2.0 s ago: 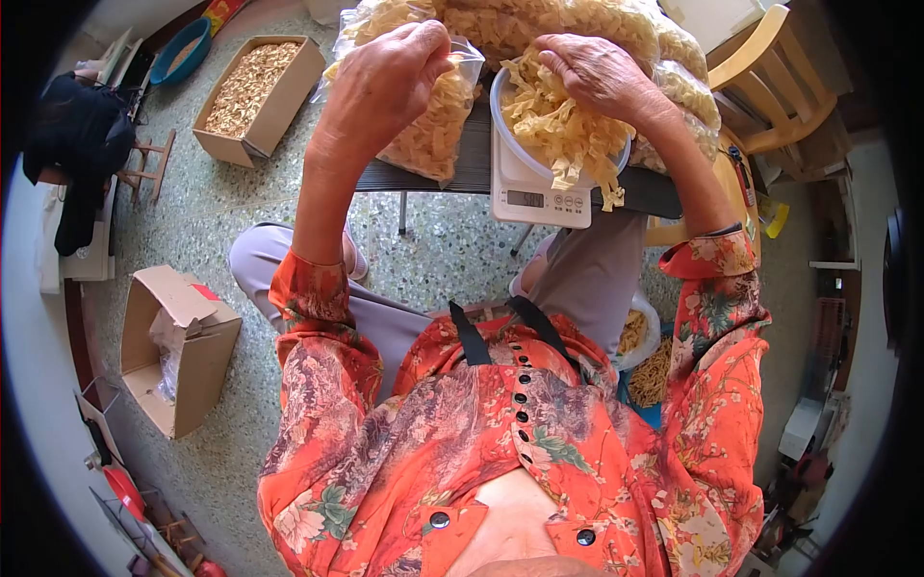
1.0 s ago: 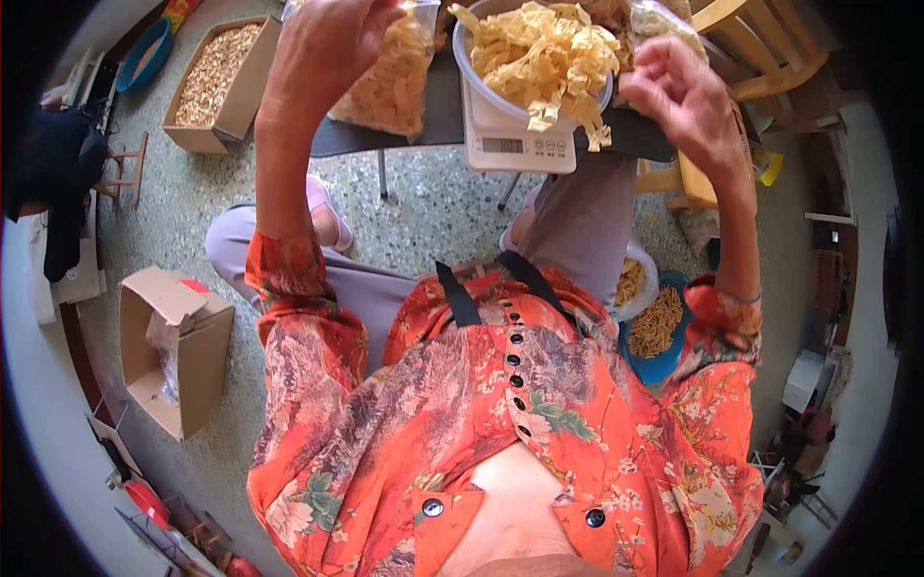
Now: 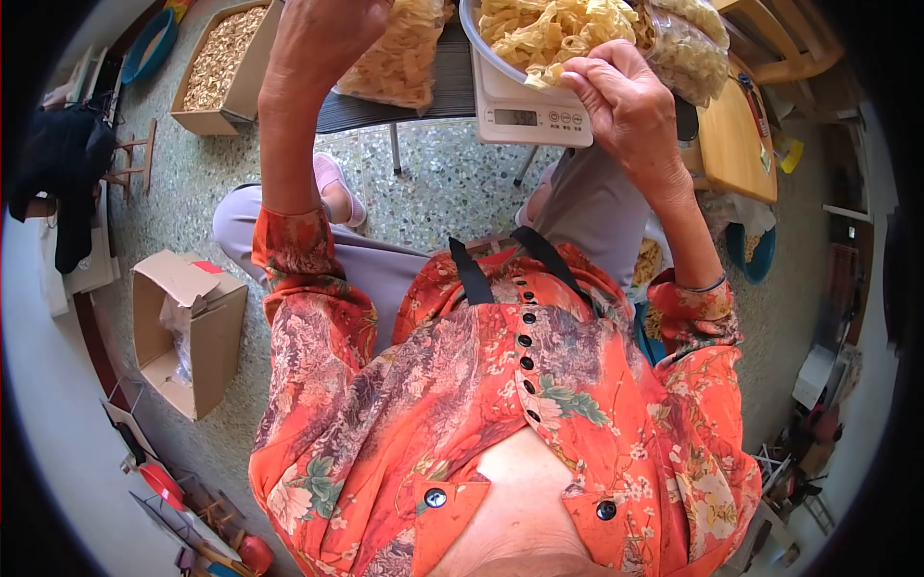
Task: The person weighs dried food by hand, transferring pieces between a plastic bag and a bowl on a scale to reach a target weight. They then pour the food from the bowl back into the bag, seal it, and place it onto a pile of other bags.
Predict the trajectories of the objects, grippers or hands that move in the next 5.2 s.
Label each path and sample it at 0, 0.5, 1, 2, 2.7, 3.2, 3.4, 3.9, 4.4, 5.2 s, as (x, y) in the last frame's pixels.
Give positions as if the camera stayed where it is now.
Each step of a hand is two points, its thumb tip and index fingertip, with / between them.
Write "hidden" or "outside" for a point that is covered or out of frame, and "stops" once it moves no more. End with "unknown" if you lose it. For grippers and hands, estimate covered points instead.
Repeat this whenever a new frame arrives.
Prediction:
clear zip bag of dried food: (396, 61) (400, 55) (383, 33) (360, 30) outside (683, 61) (710, 49) (687, 19) (702, 6) outside
left hand: outside outside (375, 1)/outside outside unknown
right hand: (563, 78)/(571, 65) (557, 81)/(574, 77) (623, 40)/(630, 3) (624, 53)/(633, 31) (660, 229)/(544, 41) (678, 134)/(634, 29) (695, 101)/(658, 28) (716, 95)/(683, 22) (718, 80)/(666, 11) (713, 40)/outside

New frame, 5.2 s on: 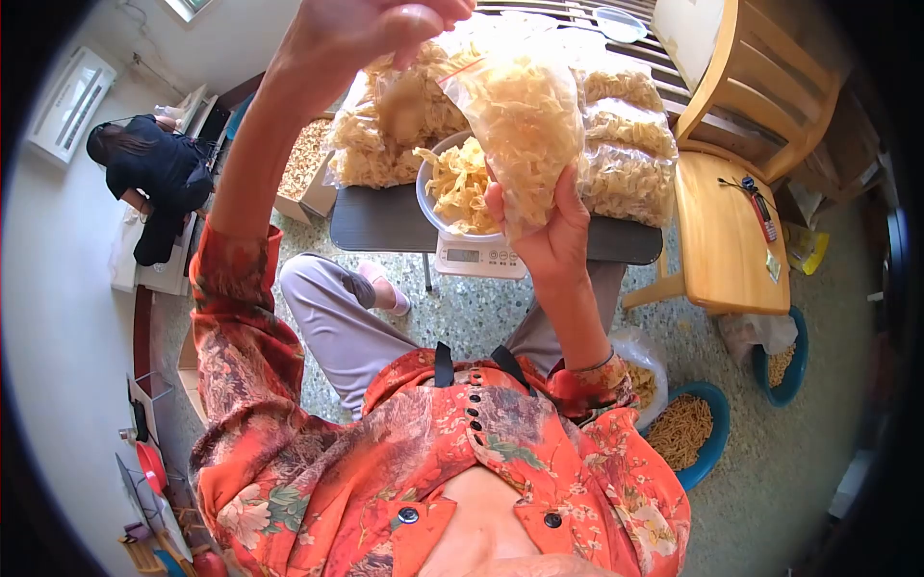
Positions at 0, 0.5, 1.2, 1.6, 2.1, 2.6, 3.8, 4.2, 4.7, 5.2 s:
clear zip bag of dried food: (523, 130) (515, 132) (501, 126) (492, 122) (492, 132) (493, 146) (463, 146) (459, 149) (568, 3) outside
left hand: (452, 19)/(465, 15) (450, 97)/(473, 81) (437, 108)/(443, 63) (438, 79)/(432, 64) (429, 106)/(427, 88) (488, 93)/(486, 48) (418, 113)/(409, 114) (421, 103)/(413, 104) outside outside
right hand: (572, 165)/(531, 136) (554, 171)/(513, 135) (542, 170)/(513, 141) (533, 176)/(509, 138) (533, 178)/(511, 141) (525, 185)/(509, 142) (499, 193)/(498, 143) (511, 178)/(495, 149) outside outside

